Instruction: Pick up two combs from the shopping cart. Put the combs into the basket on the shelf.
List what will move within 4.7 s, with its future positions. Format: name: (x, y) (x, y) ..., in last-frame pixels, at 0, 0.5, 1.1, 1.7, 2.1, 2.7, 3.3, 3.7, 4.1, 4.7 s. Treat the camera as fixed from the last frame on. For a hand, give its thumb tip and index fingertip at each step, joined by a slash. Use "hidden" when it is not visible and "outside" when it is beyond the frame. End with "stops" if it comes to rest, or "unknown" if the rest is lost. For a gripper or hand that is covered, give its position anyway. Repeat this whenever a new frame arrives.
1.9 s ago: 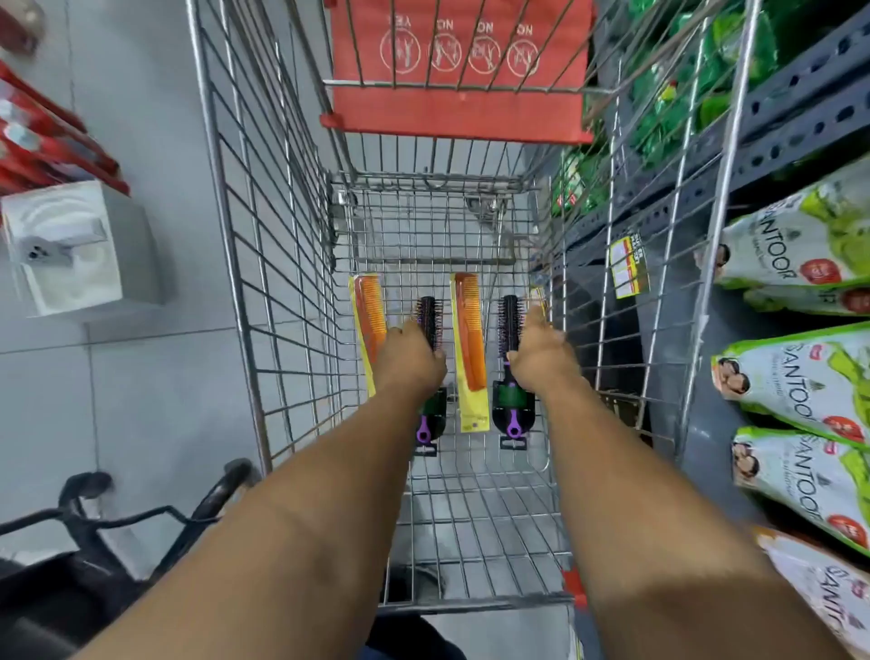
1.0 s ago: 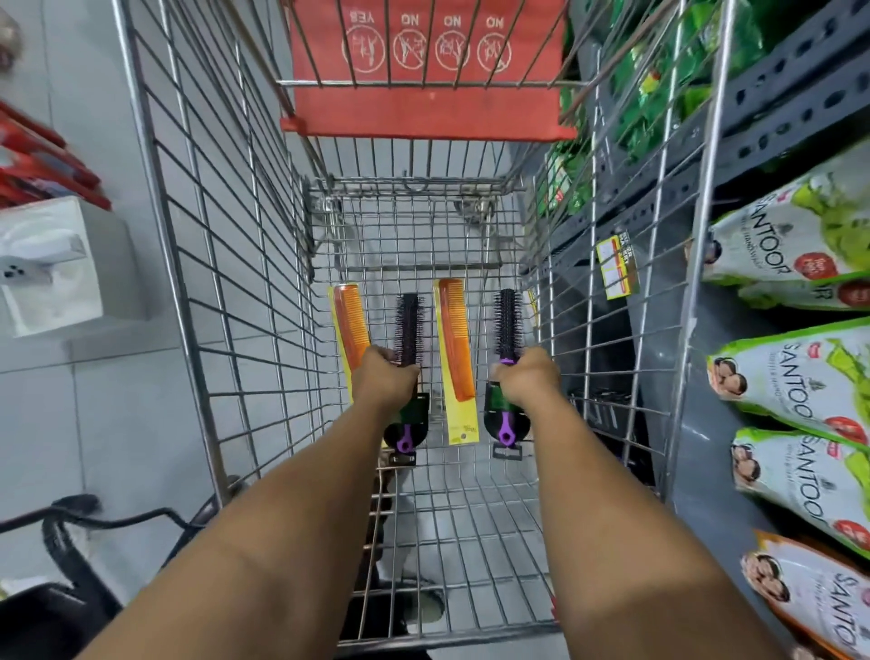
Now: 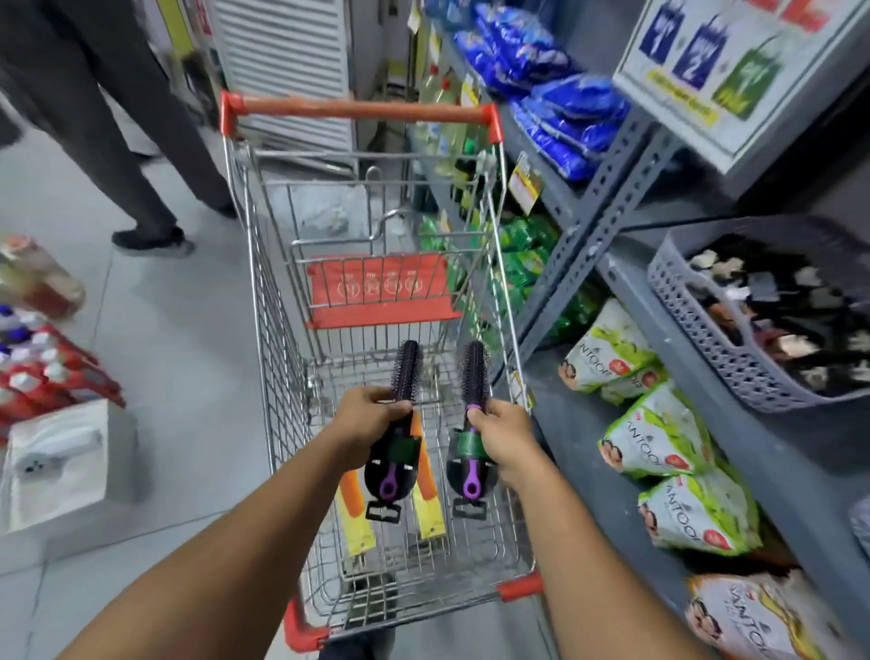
black and purple round hairbrush: (398, 427) (491, 419) (818, 583) outside outside outside outside outside outside hidden
black and purple round hairbrush: (473, 426) (575, 441) outside outside outside outside outside outside outside hidden
left hand: (410, 407)/(410, 404) (514, 389)/(515, 389) (855, 550)/(828, 547) outside outside outside outside outside outside outside
right hand: (472, 413)/(463, 416) (574, 416)/(563, 431) outside outside outside outside outside outside outside outside

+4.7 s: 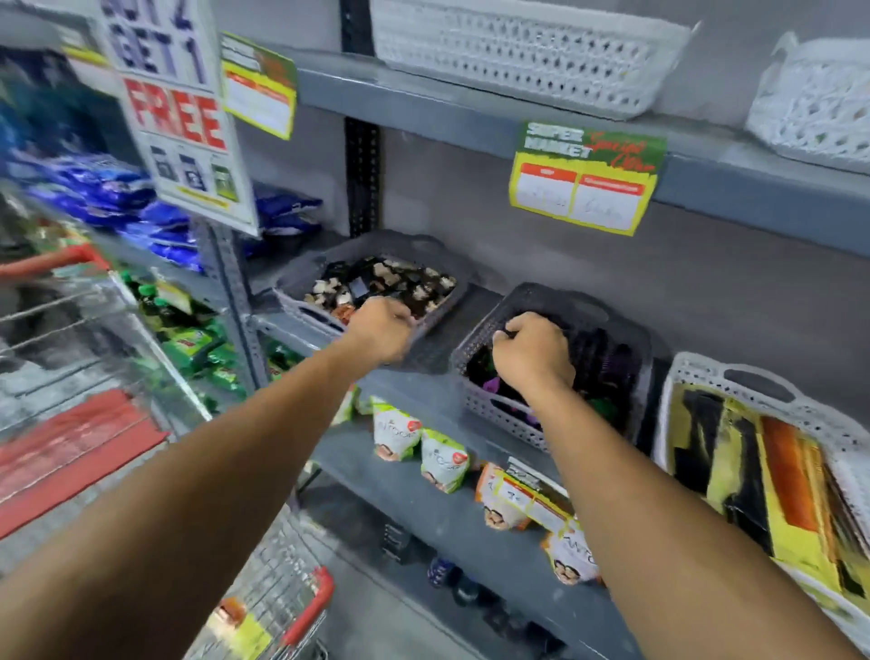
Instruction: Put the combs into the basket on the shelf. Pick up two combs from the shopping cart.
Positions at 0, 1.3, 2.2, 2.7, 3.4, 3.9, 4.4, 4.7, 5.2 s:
orange comb in yellow packet: hidden outside outside outside outside (104, 626) (78, 550) (127, 511) (270, 454)
orange comb in yellow packet: (234, 619) (234, 619) (230, 610) (231, 615) (225, 611) (212, 581) (209, 513) (260, 485) (371, 448)
left hand: (405, 326)/(417, 325) (40, 625)/(50, 634) outside outside outside (111, 625)/(120, 626) (100, 547)/(108, 548) (150, 507)/(157, 506) (288, 444)/(293, 447)
right hand: (500, 330)/(503, 327) (141, 541)/(152, 529) (217, 613)/(215, 614) (215, 614)/(221, 603) (214, 603)/(211, 605) (198, 576)/(181, 581) (192, 510)/(182, 519) (242, 480)/(258, 482) (369, 445)/(363, 444)

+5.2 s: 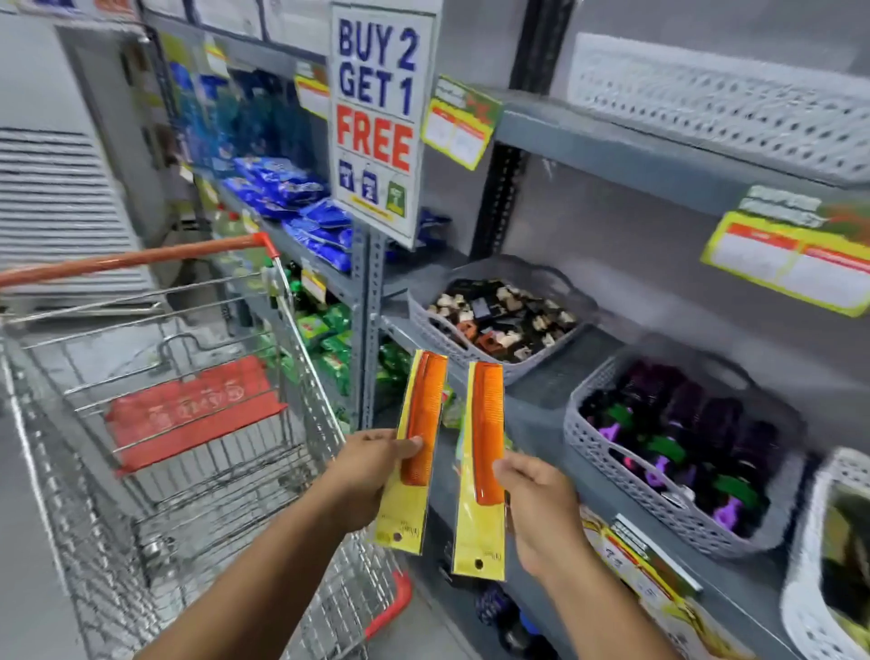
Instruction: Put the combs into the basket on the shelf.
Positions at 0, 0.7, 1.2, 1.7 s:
orange comb in yellow packet: (415, 450) (759, 528) outside outside
orange comb in yellow packet: (483, 467) outside outside outside
left hand: (423, 444)/(426, 449) (768, 521)/(750, 523) outside outside/(866, 561)
right hand: (494, 466)/(489, 463) outside outside outside

